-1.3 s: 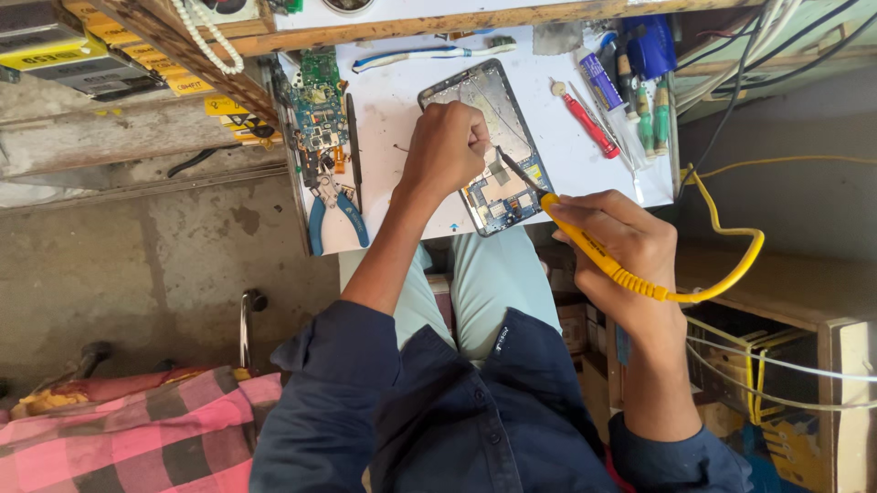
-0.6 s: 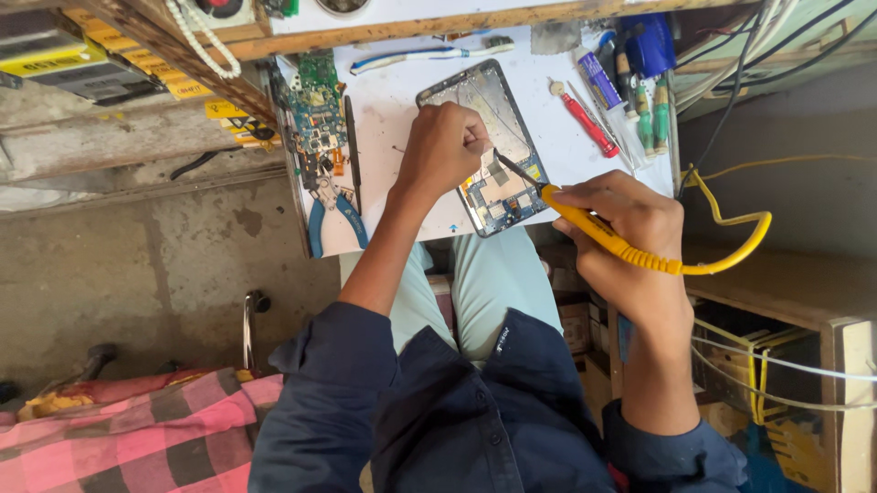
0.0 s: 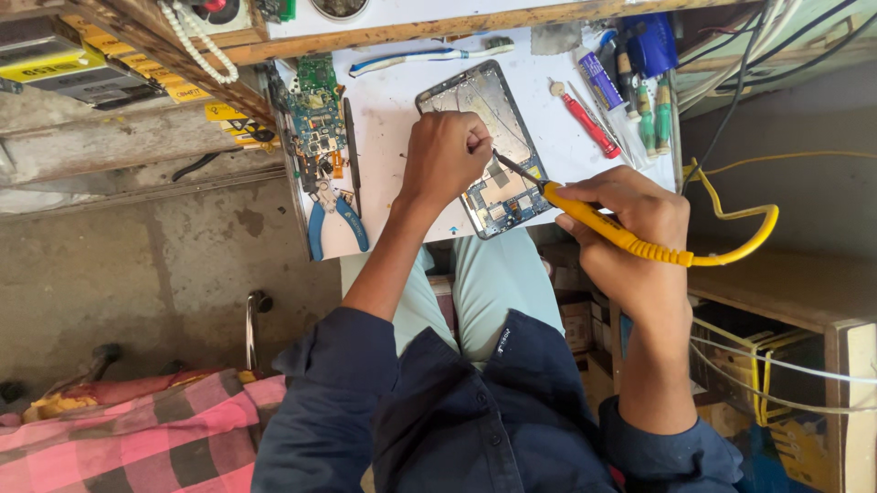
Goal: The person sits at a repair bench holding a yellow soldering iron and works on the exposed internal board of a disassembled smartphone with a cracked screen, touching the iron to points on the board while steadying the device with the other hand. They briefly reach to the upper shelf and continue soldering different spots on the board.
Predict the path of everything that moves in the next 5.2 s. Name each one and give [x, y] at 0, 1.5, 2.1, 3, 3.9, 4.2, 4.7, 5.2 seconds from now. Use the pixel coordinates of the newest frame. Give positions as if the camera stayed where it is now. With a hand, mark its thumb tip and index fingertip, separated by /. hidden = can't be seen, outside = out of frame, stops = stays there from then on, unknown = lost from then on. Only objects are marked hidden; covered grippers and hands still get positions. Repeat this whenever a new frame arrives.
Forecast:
yellow soldering iron: [584, 214] [581, 229] [578, 230] [560, 254] [571, 242] [568, 242] [566, 241] [571, 234]
right hand: [561, 216]/[562, 183] [563, 225]/[561, 195] [559, 226]/[555, 195] [565, 263]/[534, 217] [585, 251]/[545, 205] [583, 253]/[543, 204] [581, 253]/[538, 207] [587, 244]/[546, 200]

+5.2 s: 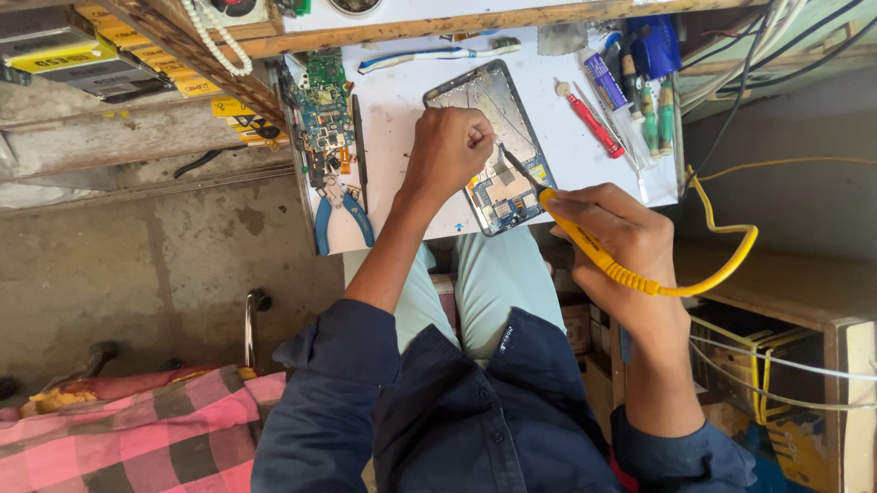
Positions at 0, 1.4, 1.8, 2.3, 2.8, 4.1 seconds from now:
yellow soldering iron: [575, 233] [578, 233] [576, 231] [579, 211] [579, 210] [582, 218]
right hand: [591, 243]/[552, 199] [589, 239]/[552, 196] [588, 238]/[548, 198] [565, 213]/[550, 183] [551, 209]/[549, 180] [558, 211]/[552, 192]

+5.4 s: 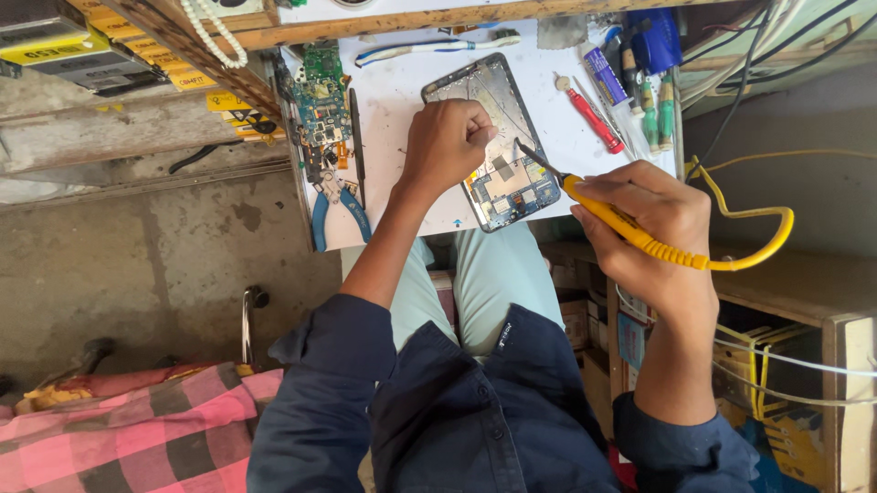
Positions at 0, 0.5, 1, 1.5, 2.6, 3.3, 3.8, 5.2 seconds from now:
yellow soldering iron: [606, 214] [594, 213] [592, 213] [578, 230] [585, 229] [587, 186] [586, 191] [600, 200]
right hand: [577, 208]/[580, 180] [569, 209]/[566, 183] [568, 212]/[564, 183] [560, 227]/[553, 203] [567, 223]/[558, 200] [563, 194]/[553, 167] [564, 196]/[554, 171] [575, 199]/[570, 180]

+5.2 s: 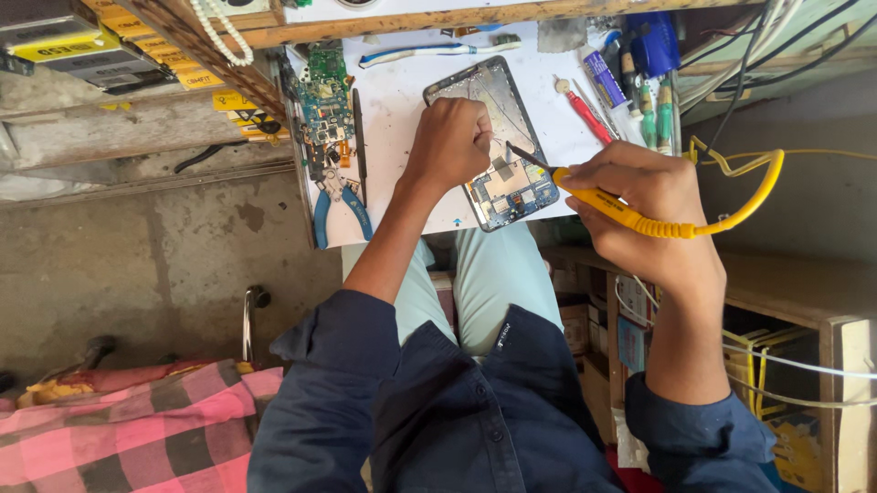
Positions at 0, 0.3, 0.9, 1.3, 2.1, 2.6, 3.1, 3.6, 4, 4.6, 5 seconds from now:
yellow soldering iron: [598, 200] [602, 201] [609, 197] [599, 209] [596, 202] [599, 199] [615, 194] [598, 211] [597, 208] [591, 192] [596, 187]
right hand: [573, 199]/[569, 180] [576, 198]/[571, 177] [588, 193]/[579, 171] [582, 213]/[571, 190] [578, 204]/[569, 180] [581, 201]/[570, 175] [593, 196]/[583, 169] [577, 213]/[567, 188] [577, 212]/[565, 185] [575, 198]/[561, 174] [581, 193]/[566, 169]

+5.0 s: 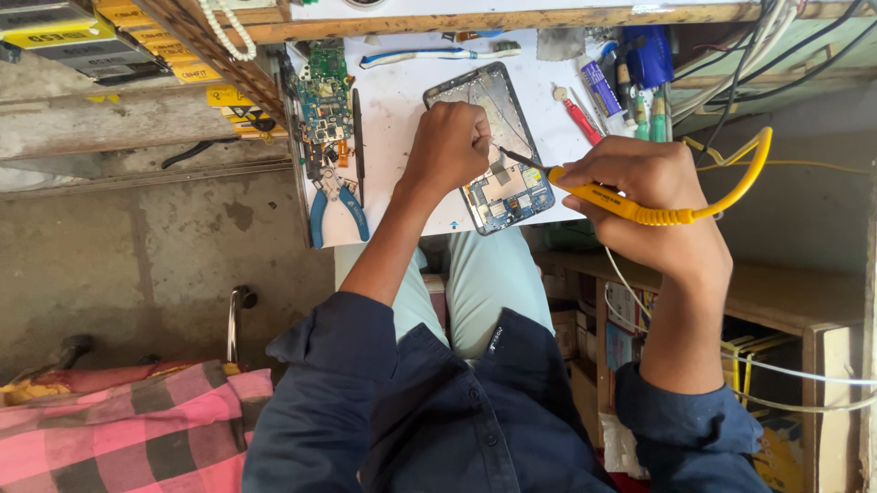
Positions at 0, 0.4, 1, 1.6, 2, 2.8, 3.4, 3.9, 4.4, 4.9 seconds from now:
yellow soldering iron: [592, 193] [601, 197] [592, 202] [593, 211] [591, 207] [590, 207] [585, 215] [589, 200] [599, 200] [632, 204]
short thin wire: [493, 142] [493, 143] [492, 142] [494, 143] [493, 142] [493, 143] [493, 144] [493, 145] [492, 143] [465, 130]
left hand: [478, 141]/[482, 141] [480, 140]/[481, 139] [480, 140]/[481, 141] [481, 139]/[481, 141] [483, 140]/[481, 141] [482, 140]/[482, 141] [485, 140]/[482, 141] [482, 139]/[482, 140] [479, 140]/[480, 141] [467, 128]/[466, 128]
right hand: [577, 199]/[563, 175] [580, 200]/[570, 174] [574, 207]/[561, 181] [573, 215]/[562, 189] [570, 211]/[559, 185] [567, 212]/[559, 186] [570, 218]/[554, 195] [572, 206]/[557, 184] [580, 207]/[568, 181] [604, 200]/[605, 177]

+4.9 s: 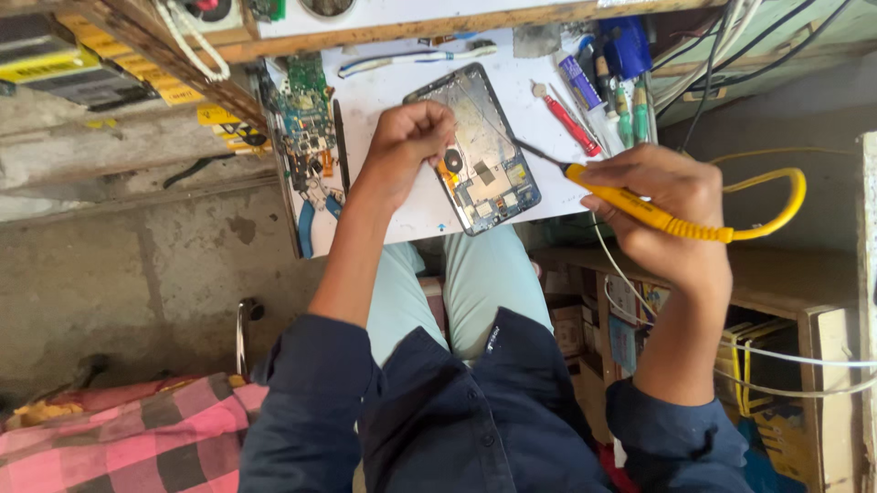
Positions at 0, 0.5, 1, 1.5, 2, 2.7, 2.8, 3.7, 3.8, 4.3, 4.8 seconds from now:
yellow soldering iron: [615, 196] [593, 201] [593, 204] [592, 211] [592, 219] [592, 253] [589, 261] [574, 260] stops
short thin wire: [451, 133] [417, 196] [418, 206] [461, 200] [461, 178] [460, 170] [461, 168] [465, 167] stops
left hand: [452, 130]/[452, 131] [428, 202]/[420, 194] [422, 205]/[426, 206] [459, 197]/[455, 194] [451, 177]/[449, 172] [443, 173]/[447, 174] [445, 171]/[447, 171] [450, 167]/[451, 164] stops
right hand: [588, 194]/[586, 171] [568, 205]/[565, 180] [567, 207]/[564, 181] [565, 214]/[564, 188] [564, 220]/[567, 191] [566, 249]/[565, 226] [567, 257]/[564, 235] [554, 259]/[547, 237] stops

